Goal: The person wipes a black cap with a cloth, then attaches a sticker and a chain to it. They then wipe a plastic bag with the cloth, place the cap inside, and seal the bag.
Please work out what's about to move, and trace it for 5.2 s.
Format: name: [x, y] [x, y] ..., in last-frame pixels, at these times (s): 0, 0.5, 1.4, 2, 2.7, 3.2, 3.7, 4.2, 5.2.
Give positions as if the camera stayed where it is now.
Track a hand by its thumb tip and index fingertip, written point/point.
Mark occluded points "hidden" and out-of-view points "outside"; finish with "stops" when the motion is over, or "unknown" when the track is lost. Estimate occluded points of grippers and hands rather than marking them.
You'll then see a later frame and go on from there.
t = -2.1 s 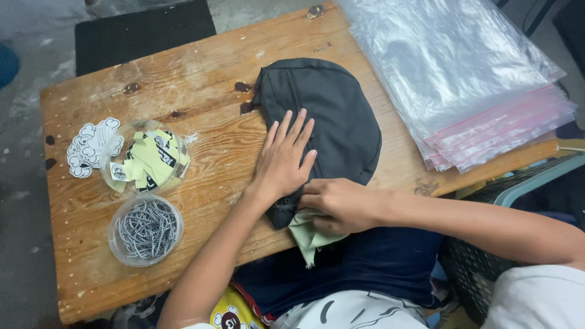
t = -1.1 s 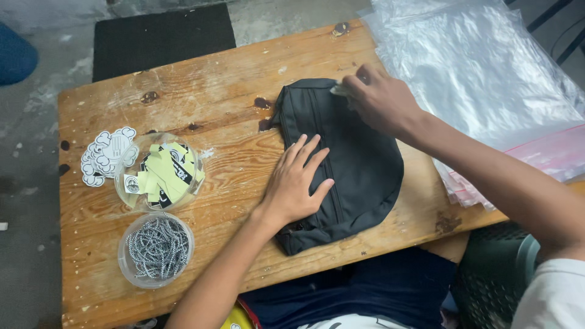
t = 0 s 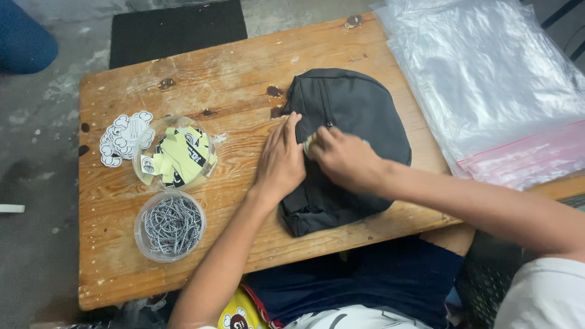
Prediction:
green cloth: [311, 144] [363, 159] [360, 182] [427, 190] [453, 145] [387, 108] [420, 242] [317, 177] [408, 136]
left hand: [299, 146]/[298, 113] [331, 162]/[334, 135] [329, 160]/[335, 134] [329, 166]/[337, 140] [391, 130]/[377, 149] [383, 131]/[372, 151] [393, 138]/[390, 143] [276, 125]/[286, 129] [311, 157]/[315, 125]
right hand: [321, 158]/[318, 152] [370, 169]/[355, 152] [375, 198]/[354, 181] [432, 191]/[408, 173] [460, 147]/[442, 121] [384, 104]/[377, 92] [435, 239]/[405, 227] [308, 168]/[320, 147] [378, 141]/[378, 126]

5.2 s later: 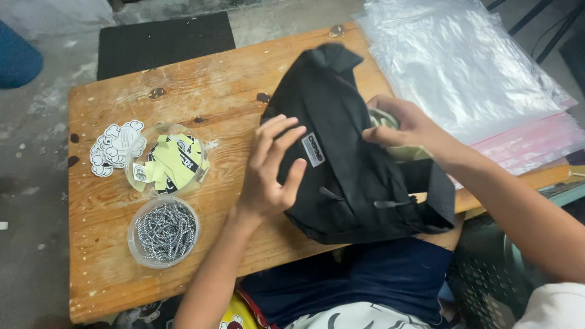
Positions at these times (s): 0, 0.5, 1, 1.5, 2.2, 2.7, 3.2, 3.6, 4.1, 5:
black cap-like zip pouch: [340, 155] [327, 170] stops
green cloth: [393, 135] [450, 116] [476, 107] stops
brown and white crossbones sticker tag: hidden hidden hidden hidden hidden hidden hidden [104, 141] [255, 187] [360, 169]
short metal ball chain: hidden hidden hidden hidden hidden [124, 203] [101, 155] [89, 131] [188, 141] [372, 160]
left hand: [303, 158]/[305, 127] [331, 184]/[337, 150] [279, 187]/[281, 171] [116, 211]/[134, 200] [114, 212]/[133, 204] [94, 208]/[121, 198] [95, 163]/[102, 155] [67, 162]/[69, 155] [246, 160]/[271, 142] [360, 159]/[357, 165]
right hand: [366, 141]/[365, 128] [456, 94]/[470, 81] [382, 118]/[389, 78] [191, 211]/[188, 205] [179, 223]/[179, 218] [112, 160]/[107, 163] [110, 140]/[100, 121] [88, 123]/[92, 126] [255, 140]/[252, 142] [378, 161]/[371, 159]

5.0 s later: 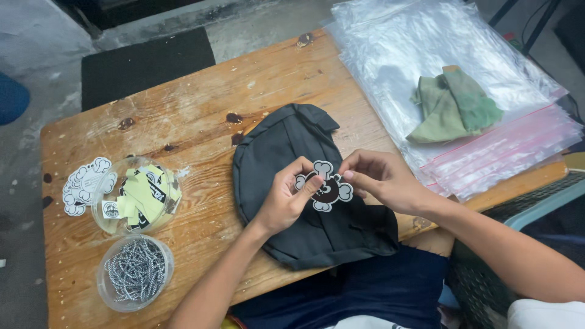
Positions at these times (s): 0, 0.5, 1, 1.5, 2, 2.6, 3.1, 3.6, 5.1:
brown and white crossbones sticker tag: [324, 186] [326, 190] [325, 192] [319, 205] [326, 219] [336, 217] stops
short metal ball chain: [337, 175] [337, 180] [335, 183] [346, 196] [342, 214] hidden hidden hidden [371, 207]
left hand: [323, 177]/[321, 182] [327, 180]/[325, 187] [324, 181]/[322, 189] [318, 194]/[315, 198] [318, 216]/[321, 190] [338, 209]/[351, 188] [347, 216]/[350, 203] [352, 212]/[350, 212] [366, 208]/[371, 211]
right hand: [344, 176]/[337, 175] [342, 179]/[333, 175] [340, 185]/[335, 179] [352, 180]/[354, 184] [347, 208]/[346, 202] [346, 207]/[345, 202] [348, 199]/[353, 193] [364, 197]/[364, 200] [379, 201]/[374, 195]

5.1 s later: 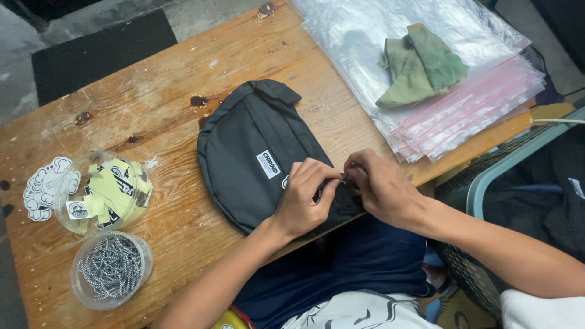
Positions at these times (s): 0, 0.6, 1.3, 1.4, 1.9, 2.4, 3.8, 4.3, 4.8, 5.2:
short metal ball chain: [344, 177] [341, 174] [340, 174] [340, 173] [339, 172] [339, 171] hidden [337, 187] [331, 190] [332, 187]
left hand: [338, 178]/[343, 180] [333, 178]/[339, 179] [337, 183]/[342, 183] [336, 183]/[342, 183] [336, 185]/[336, 185] [335, 187]/[337, 185] [339, 185]/[340, 182] [333, 173]/[338, 170] [306, 160]/[334, 165] [307, 163]/[331, 158]
right hand: [352, 170]/[346, 165] [352, 170]/[341, 165] [344, 170]/[337, 163] [345, 168]/[338, 165] [344, 167]/[340, 168] [341, 166]/[337, 165] [333, 172]/[327, 169] [344, 193]/[354, 193] [348, 188]/[357, 195] [324, 189]/[324, 185]

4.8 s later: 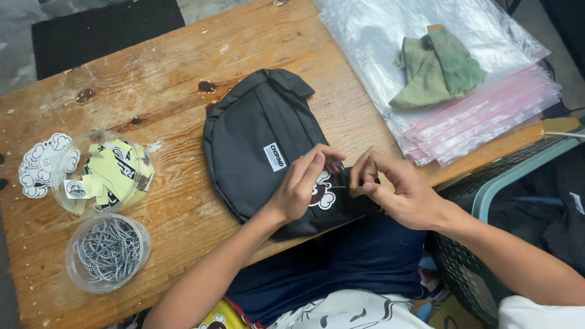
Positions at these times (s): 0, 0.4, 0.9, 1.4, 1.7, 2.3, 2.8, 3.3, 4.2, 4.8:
short metal ball chain: [342, 186] [342, 183] [342, 180] [343, 176] [343, 176] [342, 177] [336, 177] [335, 176] [340, 179] [341, 181]
left hand: [318, 154]/[345, 161] [318, 157]/[342, 154] [327, 168]/[338, 159] [335, 172]/[334, 175] [338, 173]/[335, 176] [339, 175]/[336, 178] [335, 177]/[333, 179] [339, 181]/[339, 184] [339, 174]/[346, 178] [336, 171]/[336, 177]
right hand: [359, 185]/[367, 193] [332, 185]/[333, 181] [335, 178]/[335, 179] [347, 172]/[337, 156] [345, 171]/[343, 162] [345, 173]/[341, 165] [338, 181]/[337, 175] [346, 174]/[339, 175] [346, 172]/[348, 173] [342, 177]/[351, 178]

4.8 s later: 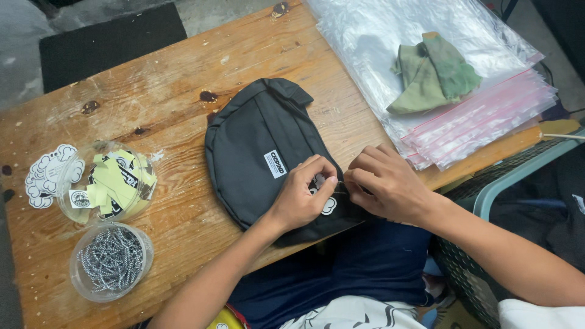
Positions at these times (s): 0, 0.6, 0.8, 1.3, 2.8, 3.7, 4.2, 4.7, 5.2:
black cap-like zip pouch: [276, 163] [276, 163] [276, 163] [276, 163] [276, 163] [276, 163] [274, 171] [315, 172] outside
brown and white crossbones sticker tag: [320, 192] [319, 192] [319, 191] [321, 192] [320, 193] [326, 197] [310, 199] [267, 209] [550, 211]
short metal ball chain: [341, 186] [340, 187] [341, 188] [338, 185] [339, 188] [343, 192] [334, 192] [265, 232] [515, 221]
left hand: [335, 177]/[336, 183] [336, 181]/[336, 184] [337, 182]/[339, 187] [337, 179]/[335, 185] [336, 177]/[332, 185] [335, 192]/[336, 189] [337, 257]/[341, 222] [233, 236]/[233, 227] [534, 205]/[547, 200]
right hand: [342, 183]/[351, 184] [342, 182]/[347, 186] [344, 178]/[346, 185] [339, 184]/[341, 182] [345, 181]/[344, 180] [352, 165]/[353, 164] [256, 118]/[239, 81] [399, 149]/[380, 109] outside

